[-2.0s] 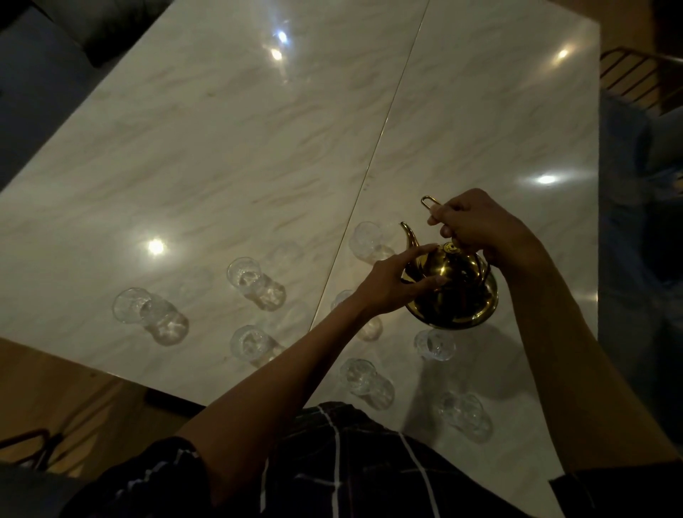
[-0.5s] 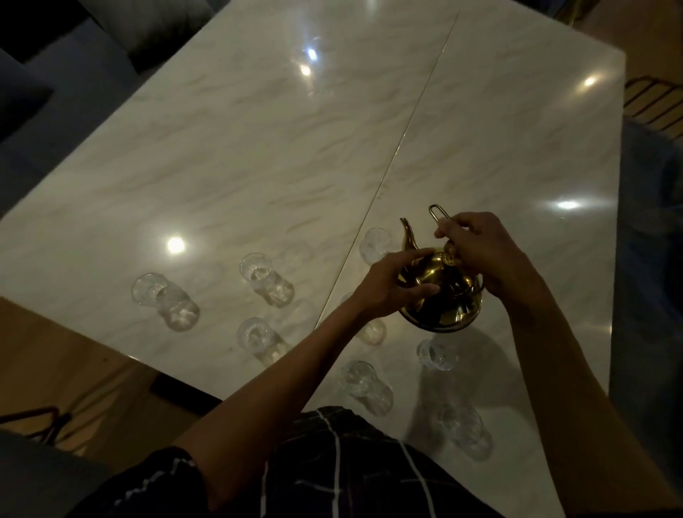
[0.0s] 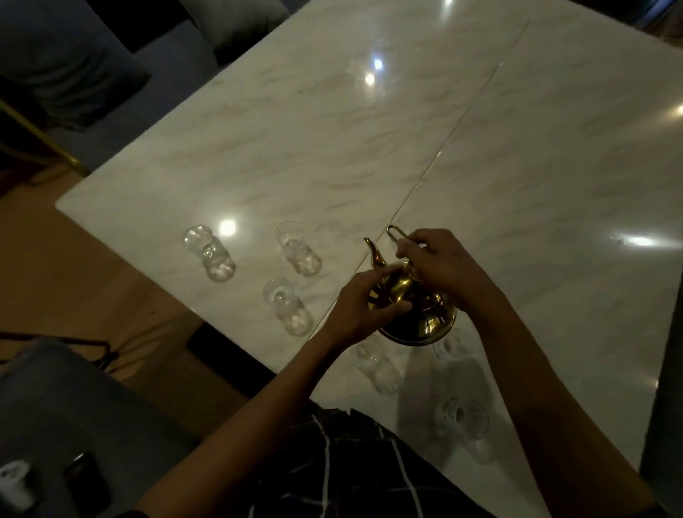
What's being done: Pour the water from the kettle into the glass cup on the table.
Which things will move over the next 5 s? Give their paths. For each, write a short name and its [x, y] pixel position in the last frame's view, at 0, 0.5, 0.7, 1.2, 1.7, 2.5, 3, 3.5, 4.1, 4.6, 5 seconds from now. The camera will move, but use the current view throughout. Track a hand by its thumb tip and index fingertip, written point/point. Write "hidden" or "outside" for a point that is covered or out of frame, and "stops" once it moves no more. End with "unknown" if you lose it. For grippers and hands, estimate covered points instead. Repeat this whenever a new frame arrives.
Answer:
golden kettle: [412, 303] [359, 338] [342, 343] [328, 347] [325, 347] [327, 350] [329, 349] [328, 346] stops
left hand: [406, 304]/[399, 263] [350, 337]/[333, 297] [331, 341]/[318, 304] [317, 343]/[309, 303] [315, 342]/[309, 301] [315, 343]/[308, 303] [317, 343]/[311, 302] [317, 340]/[311, 300] stops
right hand: [401, 236]/[394, 254] [317, 280]/[324, 294] [295, 283]/[306, 295] [279, 278]/[290, 294] [276, 277]/[284, 292] [273, 279]/[282, 295] [275, 277]/[284, 295] [274, 275]/[282, 291] stops

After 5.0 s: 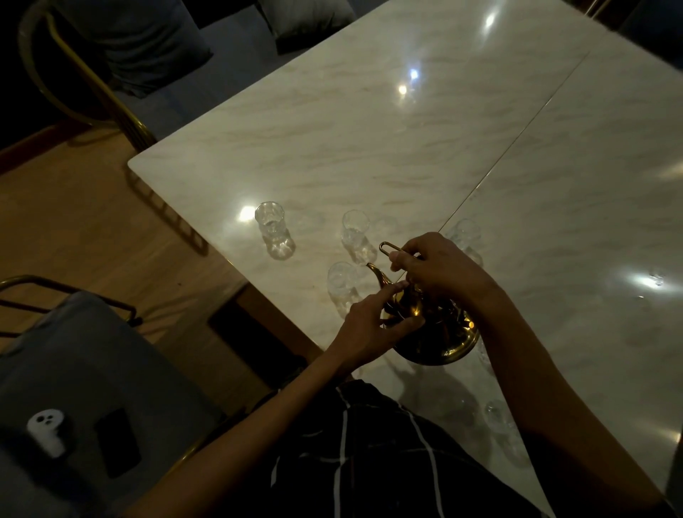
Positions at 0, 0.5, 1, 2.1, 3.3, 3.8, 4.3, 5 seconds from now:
golden kettle: [432, 321] [429, 322] [424, 324] [381, 298] [408, 250] [416, 250] [423, 247] [430, 245]
left hand: [418, 315]/[407, 278] [414, 315]/[403, 278] [412, 317]/[402, 281] [374, 293]/[379, 261] [398, 244]/[396, 218] [404, 244]/[402, 216] [411, 242]/[406, 214] [414, 239]/[410, 211]
right hand: [390, 250]/[392, 266] [386, 249]/[388, 266] [385, 253]/[386, 268] [372, 228]/[368, 248] [387, 178]/[386, 197] [393, 177]/[392, 194] [397, 174]/[397, 189] [399, 168]/[401, 182]

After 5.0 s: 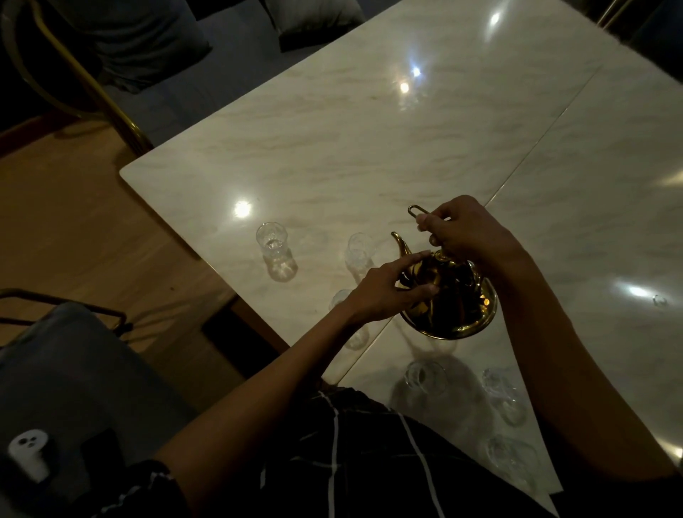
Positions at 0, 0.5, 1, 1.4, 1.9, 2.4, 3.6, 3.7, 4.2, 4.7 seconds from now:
golden kettle: [448, 294] [449, 294] [446, 292] [449, 293] [454, 291] [456, 290] [412, 297] [393, 297] [322, 281] [314, 270]
left hand: [431, 286]/[425, 251] [432, 286]/[426, 250] [430, 285]/[422, 248] [431, 286]/[425, 250] [435, 283]/[429, 247] [439, 282]/[431, 246] [404, 296]/[395, 258] [384, 295]/[377, 256] [308, 272]/[304, 239] [301, 259]/[302, 233]
right hand: [420, 212]/[420, 224] [419, 212]/[418, 224] [417, 211]/[416, 223] [420, 211]/[417, 224] [424, 208]/[422, 219] [425, 208]/[423, 219] [388, 230]/[389, 242] [366, 232]/[371, 239] [281, 208]/[291, 223] [269, 199]/[284, 215]

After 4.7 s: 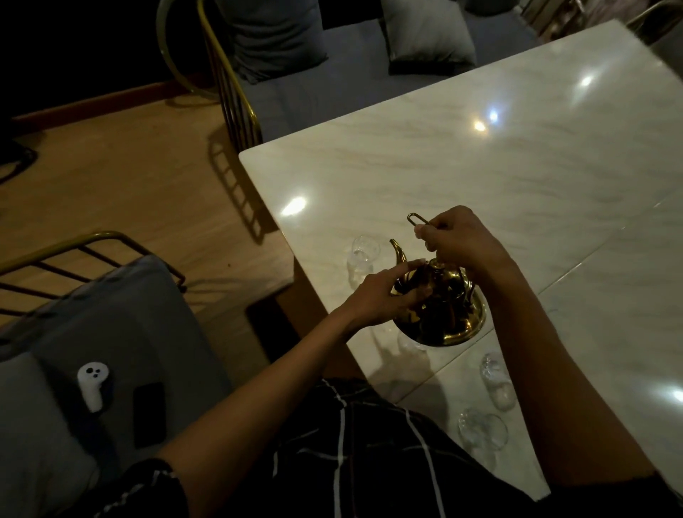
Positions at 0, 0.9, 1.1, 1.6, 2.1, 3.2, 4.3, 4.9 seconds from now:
golden kettle: [439, 301] [458, 299] [459, 298] [461, 296] stops
left hand: [433, 288]/[425, 261] [444, 284]/[437, 254] [446, 285]/[438, 254] [454, 282]/[443, 254] [455, 282]/[443, 253] [460, 284]/[444, 255] [456, 280]/[445, 251] [453, 282]/[442, 252]
right hand: [417, 225]/[421, 241] [430, 218]/[434, 232] [432, 218]/[435, 231] stops

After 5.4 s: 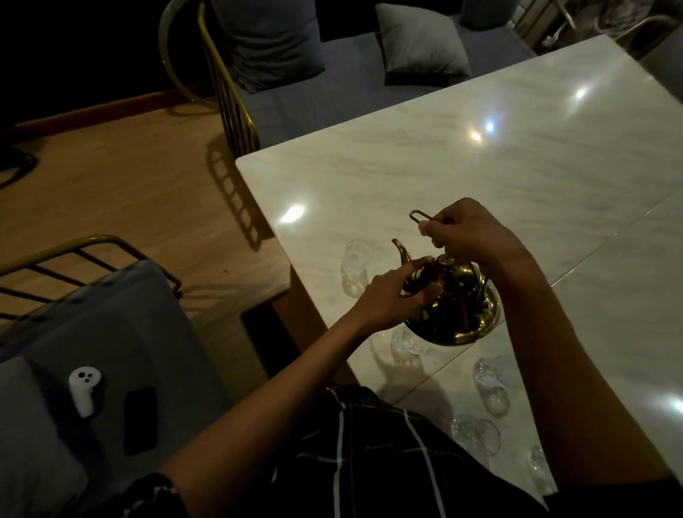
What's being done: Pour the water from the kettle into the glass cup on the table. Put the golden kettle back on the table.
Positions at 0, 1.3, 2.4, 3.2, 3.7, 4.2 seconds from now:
golden kettle: [450, 300] [425, 332] outside outside outside outside
left hand: [441, 286]/[430, 258] [422, 323]/[427, 290] [534, 504]/[564, 467] outside outside outside
right hand: [420, 221]/[424, 234] [438, 263]/[432, 273] [603, 488]/[582, 489] outside outside outside

